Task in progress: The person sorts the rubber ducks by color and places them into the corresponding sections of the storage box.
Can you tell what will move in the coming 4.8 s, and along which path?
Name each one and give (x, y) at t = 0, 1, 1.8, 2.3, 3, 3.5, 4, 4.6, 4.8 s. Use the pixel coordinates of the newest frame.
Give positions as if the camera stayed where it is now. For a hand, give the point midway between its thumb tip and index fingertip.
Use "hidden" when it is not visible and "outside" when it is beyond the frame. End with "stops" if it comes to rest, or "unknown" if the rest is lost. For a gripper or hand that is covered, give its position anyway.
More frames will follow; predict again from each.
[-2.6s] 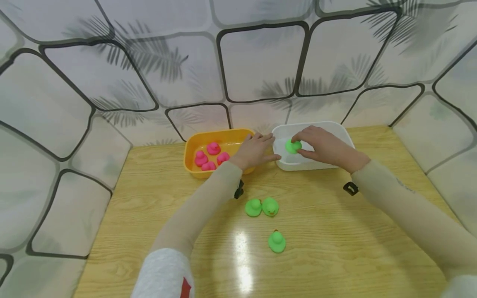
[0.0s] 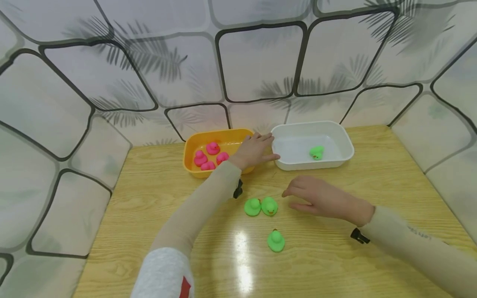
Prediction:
green rubber duck: (277, 241) (276, 243) (286, 234) (297, 215) (305, 183) (308, 160) (307, 137) (302, 154) (302, 154)
right hand: (286, 202) (275, 242) (286, 232) (299, 213) (308, 183) (311, 160) (310, 137) (310, 142) (311, 145)

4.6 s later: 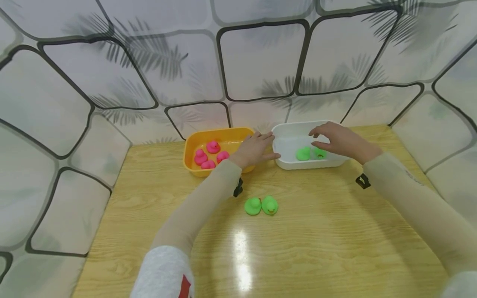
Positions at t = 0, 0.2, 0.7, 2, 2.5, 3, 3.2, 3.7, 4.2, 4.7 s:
green rubber duck: (270, 205) (270, 205) (270, 205) (270, 205) (271, 206) (276, 206) (280, 203) (290, 190) (298, 162) (300, 139)
right hand: (311, 142) (312, 144) (309, 154) (273, 202) (272, 208) (277, 208) (281, 205) (294, 191) (301, 163) (303, 141)

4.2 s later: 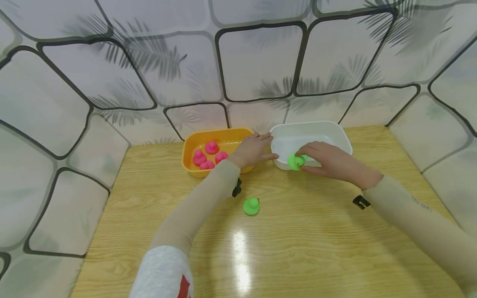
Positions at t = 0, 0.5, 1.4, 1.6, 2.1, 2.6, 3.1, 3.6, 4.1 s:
green rubber duck: (296, 162) (298, 139) (284, 157) stops
right hand: (299, 164) (301, 142) (297, 141) (298, 145) (294, 157) (285, 174) (272, 191) (258, 202) (256, 208)

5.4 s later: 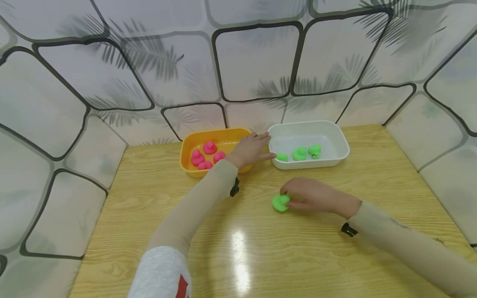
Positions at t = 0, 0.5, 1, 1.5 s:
green rubber duck: (281, 202) (299, 184) (311, 159) (323, 150)
right hand: (284, 199) (302, 182) (314, 160) (327, 149)

